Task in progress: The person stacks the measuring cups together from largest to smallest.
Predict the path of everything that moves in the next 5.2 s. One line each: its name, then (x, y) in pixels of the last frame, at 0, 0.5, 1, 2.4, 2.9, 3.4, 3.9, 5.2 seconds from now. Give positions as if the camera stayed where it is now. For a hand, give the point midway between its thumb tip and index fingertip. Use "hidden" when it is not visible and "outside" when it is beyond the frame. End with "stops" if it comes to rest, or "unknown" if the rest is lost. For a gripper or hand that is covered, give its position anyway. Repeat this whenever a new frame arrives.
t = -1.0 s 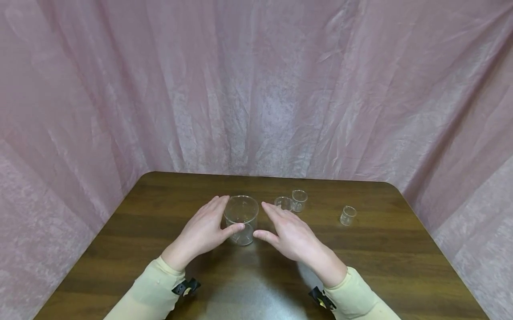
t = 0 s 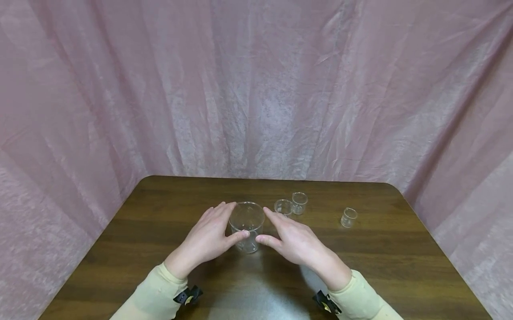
large glass beaker: (248, 227) (251, 231) (255, 235) (259, 241) (258, 241) (259, 243) stops
right hand: (259, 221) (261, 221) (263, 224) (265, 229) (265, 229) (268, 232) (272, 229) (276, 202)

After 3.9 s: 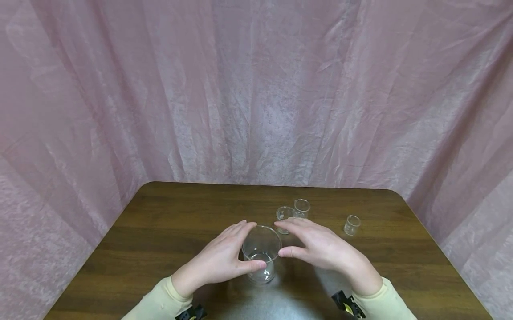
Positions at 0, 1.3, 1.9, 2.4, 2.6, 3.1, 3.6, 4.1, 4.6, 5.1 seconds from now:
right hand: (275, 236) (278, 209) (280, 211) stops

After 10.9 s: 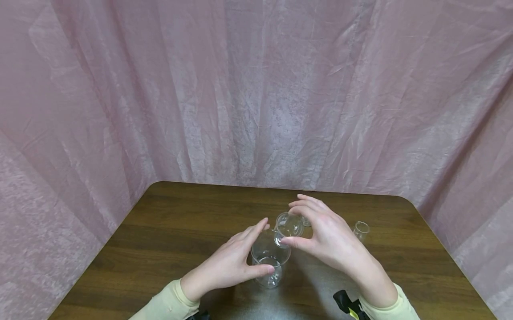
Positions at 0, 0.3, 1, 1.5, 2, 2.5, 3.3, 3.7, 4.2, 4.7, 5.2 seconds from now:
medium glass beaker: (287, 230) (285, 234) (282, 238) (280, 242) (277, 246) (276, 248) (276, 249) (276, 251) (274, 252) (272, 254) (270, 256)
right hand: (283, 227) (280, 230) (277, 234) (275, 239) (272, 241) (272, 245) (272, 247) (272, 247) (270, 247) (268, 249) (267, 251)

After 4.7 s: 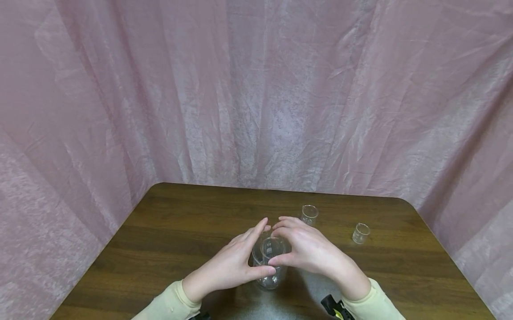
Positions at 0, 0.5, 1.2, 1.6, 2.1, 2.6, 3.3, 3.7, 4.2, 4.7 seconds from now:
medium glass beaker: (273, 255) (271, 257) (268, 258) (267, 259) stops

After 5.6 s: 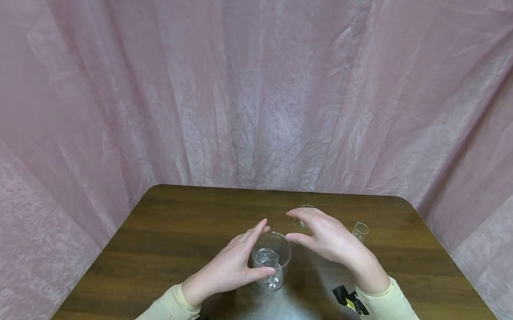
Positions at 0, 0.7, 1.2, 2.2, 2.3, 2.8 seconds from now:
right hand: (284, 223) (291, 217) (295, 215) (298, 211) (299, 210) (303, 204)

